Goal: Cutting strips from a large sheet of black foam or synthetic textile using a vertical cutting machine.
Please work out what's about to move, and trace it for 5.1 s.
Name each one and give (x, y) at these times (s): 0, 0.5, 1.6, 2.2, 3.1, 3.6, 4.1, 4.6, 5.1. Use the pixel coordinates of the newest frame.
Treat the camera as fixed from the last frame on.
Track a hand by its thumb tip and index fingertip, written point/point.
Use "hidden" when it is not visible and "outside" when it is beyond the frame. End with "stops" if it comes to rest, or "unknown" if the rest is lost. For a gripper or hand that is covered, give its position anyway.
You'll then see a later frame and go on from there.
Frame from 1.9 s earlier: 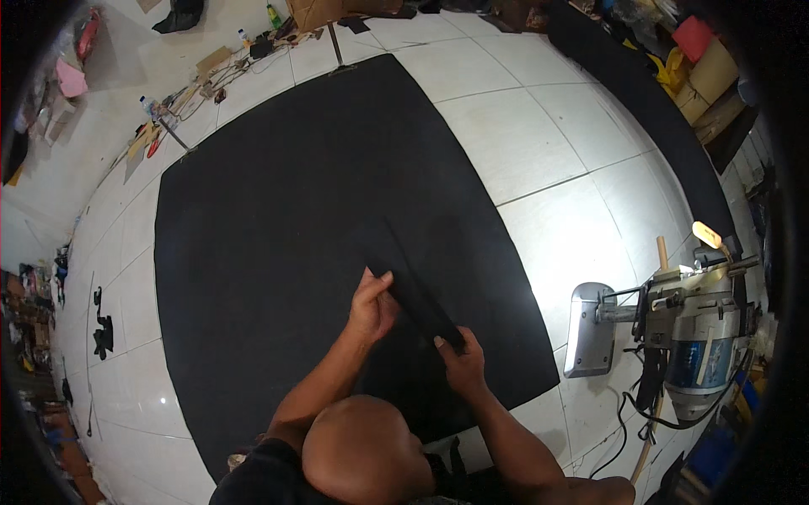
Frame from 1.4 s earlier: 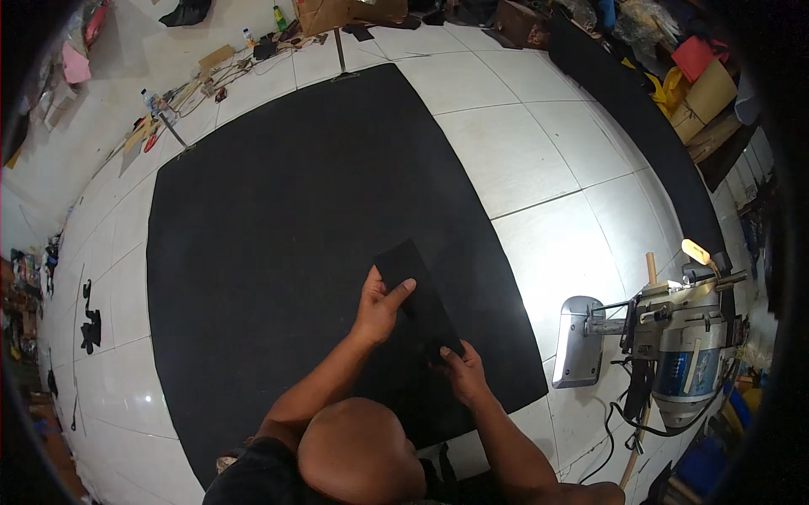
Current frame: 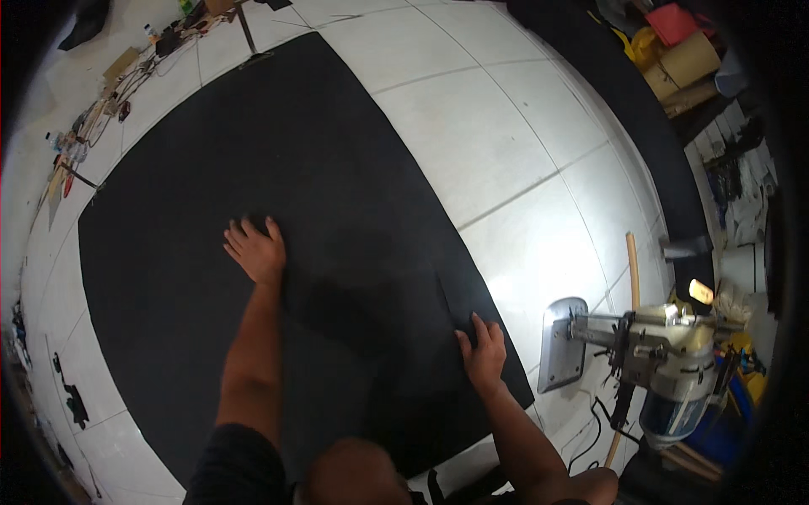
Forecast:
left hand: (267, 220)/(241, 216) (275, 226)/(250, 221) (278, 236)/(252, 231) unknown
right hand: (461, 334)/(475, 316) (409, 282)/(418, 256) (372, 163)/(374, 147) (372, 164)/(374, 145) (360, 128)/(361, 113) (438, 121)/(438, 113) (370, 123)/(367, 109) stops

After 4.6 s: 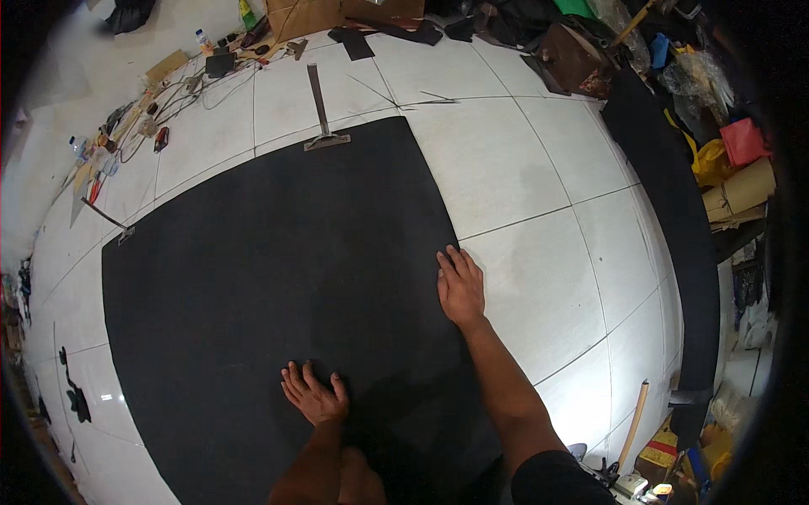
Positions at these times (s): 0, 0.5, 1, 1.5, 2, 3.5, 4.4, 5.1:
left hand: (331, 375)/(305, 364) (332, 375)/(305, 363) (332, 375)/(304, 363) (325, 372)/(297, 360) (327, 372)/(298, 360) (330, 371)/(302, 359) (326, 366)/(297, 353) (325, 357)/(297, 344)
right hand: (442, 274)/(441, 255) (444, 274)/(443, 253) (476, 261)/(473, 247) (445, 234)/(440, 218) (431, 260)/(425, 240) (466, 368)/(460, 349) (550, 333)/(553, 318) (474, 366)/(467, 344)

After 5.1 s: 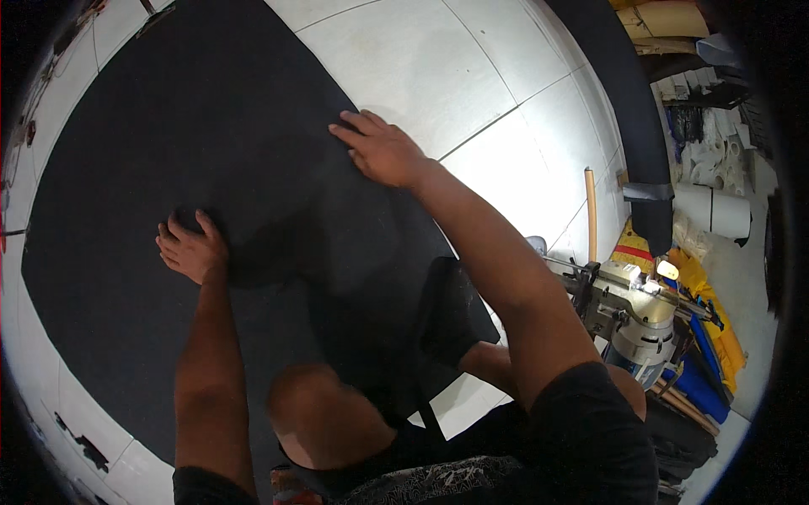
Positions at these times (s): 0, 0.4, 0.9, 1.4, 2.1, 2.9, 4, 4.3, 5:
right hand: (355, 151)/(336, 128) (364, 179)/(357, 153) (355, 220)/(354, 197) (305, 200)/(295, 177) (297, 167)/(290, 147) (300, 194)/(292, 175) stops

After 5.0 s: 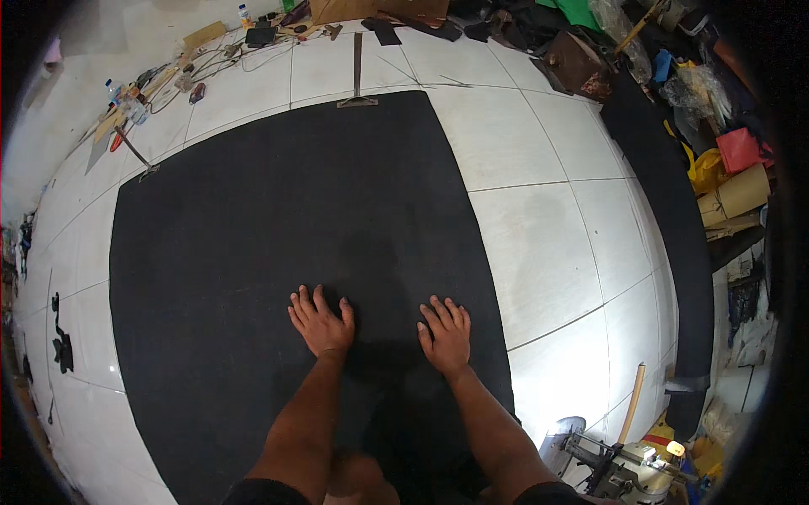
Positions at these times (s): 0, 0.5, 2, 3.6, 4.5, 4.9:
single black fabric strip: hidden hidden hidden hidden (471, 267) (476, 305)
right hand: (423, 326)/(425, 308) (422, 326)/(425, 307) (371, 219)/(378, 202) (351, 148)/(363, 128) (468, 288)/(474, 276) (476, 329)/(485, 304)

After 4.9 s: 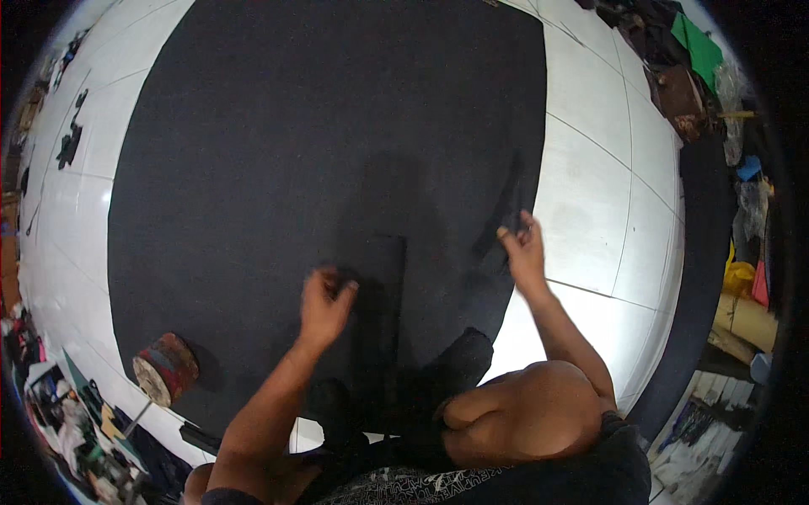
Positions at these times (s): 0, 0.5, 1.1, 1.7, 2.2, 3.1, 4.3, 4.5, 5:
stack of black fabric strips: (378, 311) (386, 304) (385, 299) (402, 290) (380, 266) (388, 240) (381, 240) (384, 231) (369, 226)
left hand: (350, 286)/(335, 274) (378, 298)/(364, 287) (384, 307)/(359, 284) (403, 300)/(376, 290) (368, 252)/(349, 248) (338, 261)/(325, 242) (333, 256)/(323, 245) (334, 253)/(324, 244) (313, 238)/(307, 234)
right hand: (502, 230)/(518, 215) (391, 350)/(399, 310) (393, 320)/(405, 278) (408, 316)/(410, 274) (403, 301)/(414, 273) (438, 247)/(448, 215) (427, 239)/(435, 220) (429, 233)/(438, 216) (426, 221)/(438, 192)

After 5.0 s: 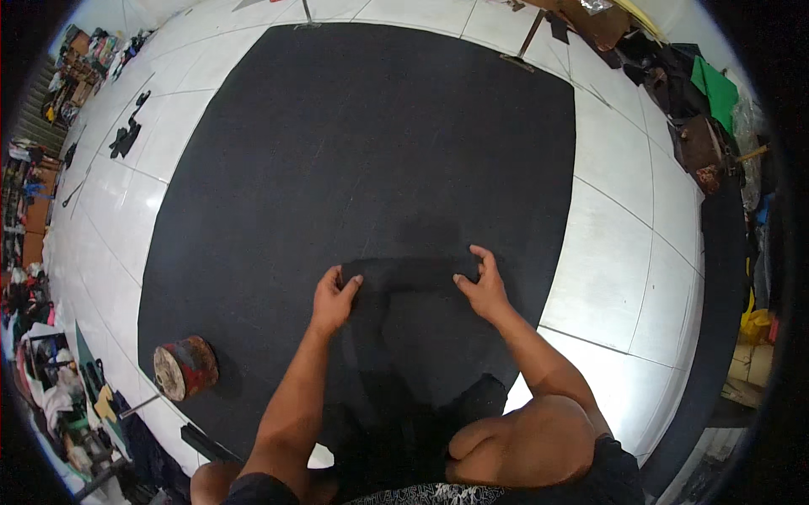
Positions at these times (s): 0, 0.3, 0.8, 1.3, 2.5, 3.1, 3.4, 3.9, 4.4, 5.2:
stack of black fabric strips: (407, 273) (403, 279) (400, 280) (403, 279) (403, 282) (399, 285) stops
left hand: (355, 276)/(350, 272) (355, 282)/(352, 284) (336, 280)/(343, 283) (338, 285)/(340, 281) (339, 285)/(333, 280) (342, 290)/(334, 282) (338, 293)/(331, 285) stops
right hand: (458, 275)/(472, 249) (449, 276)/(467, 250) (456, 275)/(469, 255) (473, 276)/(468, 265) (466, 271)/(472, 272) (468, 223)/(480, 199) (475, 220)/(480, 195) unknown

